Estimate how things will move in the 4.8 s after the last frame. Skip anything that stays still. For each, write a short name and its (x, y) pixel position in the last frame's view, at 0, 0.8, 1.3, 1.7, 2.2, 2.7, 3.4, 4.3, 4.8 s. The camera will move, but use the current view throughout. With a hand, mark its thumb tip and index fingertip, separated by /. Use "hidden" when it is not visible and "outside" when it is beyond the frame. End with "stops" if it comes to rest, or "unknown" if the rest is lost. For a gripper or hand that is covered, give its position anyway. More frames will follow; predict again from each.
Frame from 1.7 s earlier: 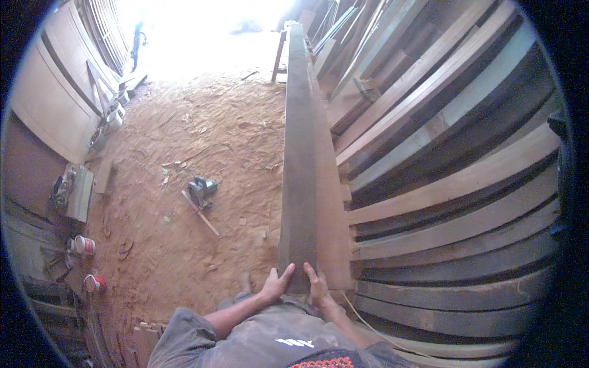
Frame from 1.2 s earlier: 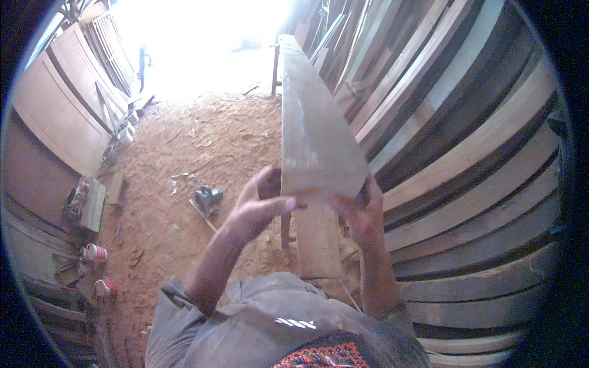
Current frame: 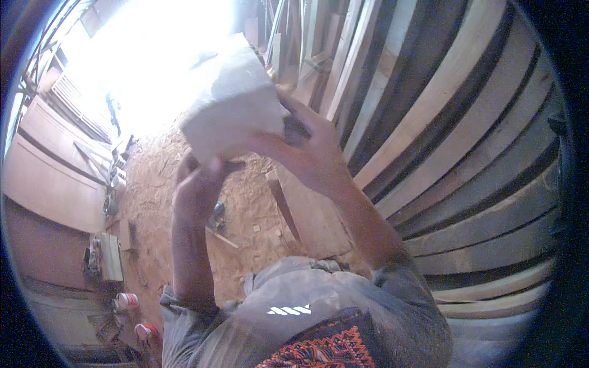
long dark wooden beam: (230, 97) (277, 135) (281, 145) (285, 159) (292, 175) stops
red electric planer: hidden hidden hidden hidden hidden hidden hidden (355, 317) (341, 247)
orange power cord: hidden hidden hidden hidden hidden hidden hidden (286, 302) (299, 291)
left hand: (231, 174)/(226, 147) (313, 245)/(292, 210) (309, 241)/(288, 210) (307, 244)/(287, 212) (308, 282)/(320, 268) (328, 268)/(351, 252) (324, 264)/(342, 248) (334, 273)/(357, 257) (302, 286)/(289, 290)
right hand: (254, 149)/(273, 99) (338, 233)/(339, 208) (323, 240)/(325, 212) (324, 237)/(323, 210) (368, 314)/(369, 316) (300, 351)/(299, 352) (337, 299)/(339, 300) (369, 318)/(374, 317) (363, 245)/(354, 263)

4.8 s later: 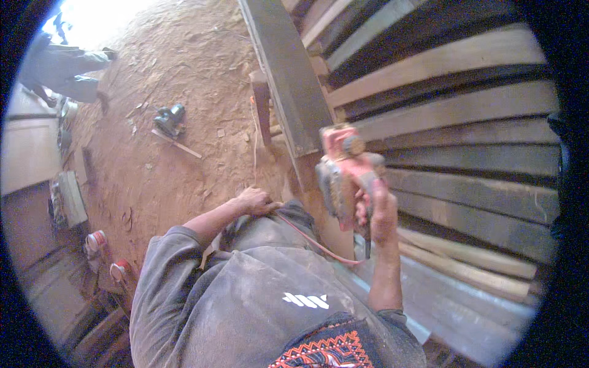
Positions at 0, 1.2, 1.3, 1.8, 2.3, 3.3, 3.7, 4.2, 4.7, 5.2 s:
red electric planer: (348, 177) (294, 55) (285, 32) (312, 106) (340, 153) (305, 63) (319, 113) (279, 28) (321, 146) (321, 107)
orange power cord: (281, 216) (249, 189) (248, 180) (248, 182) (257, 188) (247, 175) (237, 189) (235, 167) (253, 185) (250, 190)
left hand: (282, 209)/(264, 211) (238, 178)/(239, 186) (233, 180)/(234, 187) (244, 171)/(242, 178) (253, 178)/(250, 181) (244, 163)/(241, 166) (231, 175)/(229, 176) (223, 163)/(222, 166) (249, 173)/(247, 175) (244, 178)/(240, 178)
right hand: (379, 182)/(361, 198) (306, 14)/(296, 42) outside/(285, 21) (328, 97)/(323, 100) (355, 164)/(357, 163) (322, 31)/(314, 58) (336, 111)/(336, 110) outside/(275, 10) (355, 147)/(345, 175) (349, 94)/(342, 120)

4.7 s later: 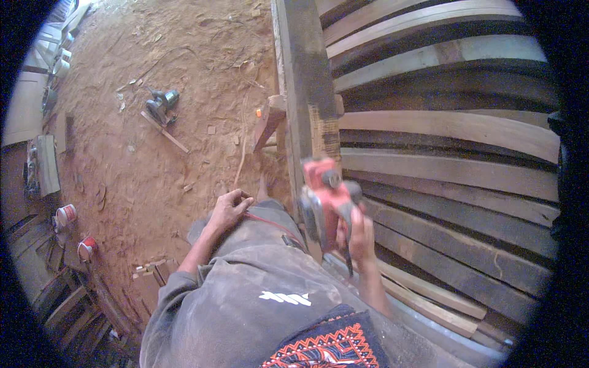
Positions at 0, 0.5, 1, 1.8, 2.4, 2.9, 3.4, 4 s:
red electric planer: (328, 201) (337, 168) (330, 80) (321, 90) (317, 94) (323, 195) (338, 200) (340, 162)
orange power cord: (256, 217) (248, 218) (255, 204) (247, 213) (250, 215) (253, 219) (246, 220) (252, 219)
left hand: (249, 199)/(245, 199) (242, 201)/(238, 200) (243, 191)/(239, 191) (232, 199)/(230, 198) (237, 201)/(235, 201) (247, 202)/(243, 201) (244, 206)/(239, 206) (245, 201)/(241, 201)
right hand: (357, 211)/(341, 227) (365, 166)/(349, 181) (355, 39)/(332, 57) (346, 53)/(329, 73) (342, 59)/(329, 80) (341, 209)/(334, 207) (356, 210)/(350, 210) (367, 149)/(348, 163)

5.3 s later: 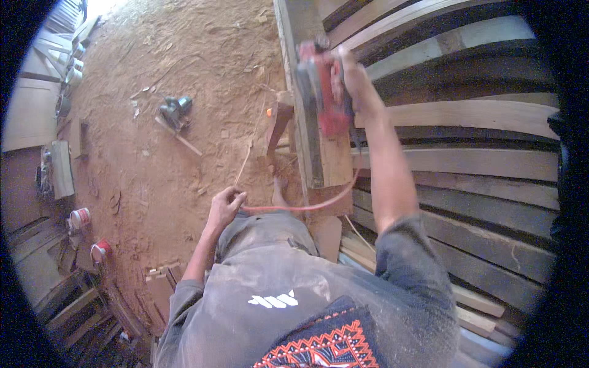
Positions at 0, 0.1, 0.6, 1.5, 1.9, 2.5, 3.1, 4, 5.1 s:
red electric planer: (325, 87) (332, 150) (332, 88) (336, 132) (347, 228) (352, 216) (340, 149) (337, 213) (336, 86)
orange power cord: (256, 209) (249, 218) (264, 204) (246, 196) (283, 182) (297, 181) (281, 176) (281, 176) (286, 174)
left hand: (245, 197)/(243, 197) (241, 204)/(237, 204) (251, 190)/(247, 190) (254, 193)/(250, 188) (312, 137)/(315, 123) (293, 156)/(296, 127) (238, 186)/(230, 177) (206, 202)/(204, 202) (273, 152)/(274, 148)
right hand: (348, 58)/(329, 79) (358, 141)/(343, 156) (354, 53)/(342, 76) (365, 108)/(347, 129) (376, 222)/(355, 226) (370, 226)/(353, 234) (365, 137)/(346, 141) (359, 221)/(348, 234) (355, 49)/(341, 70)

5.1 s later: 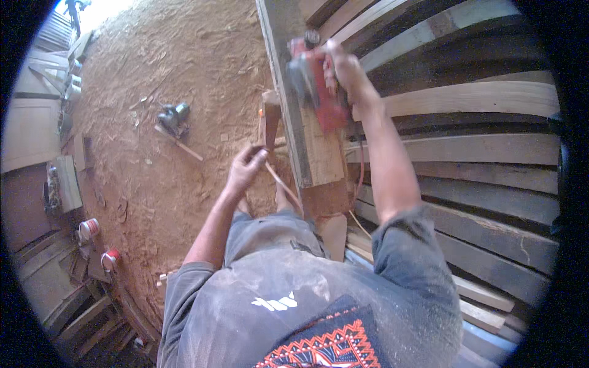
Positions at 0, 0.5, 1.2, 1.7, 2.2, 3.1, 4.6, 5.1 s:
red electric planer: (318, 81) (327, 135) (321, 125) (338, 214) (330, 141) (338, 207) (338, 192) (320, 127)
orange power cord: (273, 175) (273, 158) (272, 178) stops
left hand: (264, 153)/(265, 149) (295, 173)/(292, 155) (222, 180)/(221, 177) (200, 204)/(199, 204) (227, 175)/(223, 166) (203, 200)/(203, 200) (210, 198)/(207, 196) (230, 180)/(226, 168)
right hand: (334, 40)/(322, 64) (355, 104)/(333, 129) (328, 91)/(316, 115) (349, 220)/(337, 238) (340, 136)/(338, 131) (351, 211)/(342, 226) (362, 185)/(352, 210) (336, 103)/(325, 125)

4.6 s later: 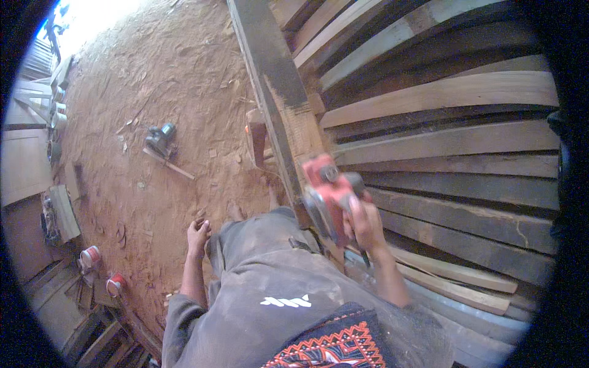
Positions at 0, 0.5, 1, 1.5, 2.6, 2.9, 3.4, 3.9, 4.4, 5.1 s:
long dark wooden beam: (279, 83) (279, 83) (279, 83) (255, 92) (210, 119) (197, 130) (117, 137) (111, 123) (115, 157) (99, 151)
red electric planer: (332, 199) (308, 141) (329, 261) (334, 238) (322, 235) (319, 229) (322, 230) (316, 232) stops
left hand: (207, 219)/(204, 217) (226, 202)/(220, 190) (269, 199)/(262, 165) (251, 192)/(239, 171) (224, 187)/(224, 191) (211, 198)/(219, 193) (156, 222)/(170, 209) (168, 214)/(184, 202) (137, 202)/(166, 195) (78, 214)/(98, 206)
right hand: (355, 198)/(347, 221) (323, 120)/(314, 142) (359, 262)/(341, 270) (347, 238)/(342, 247) (334, 247)/(326, 259) (330, 244)/(325, 259) (322, 248)/(324, 260) (216, 220)/(232, 208) (150, 222)/(179, 217) (102, 229)/(125, 226)

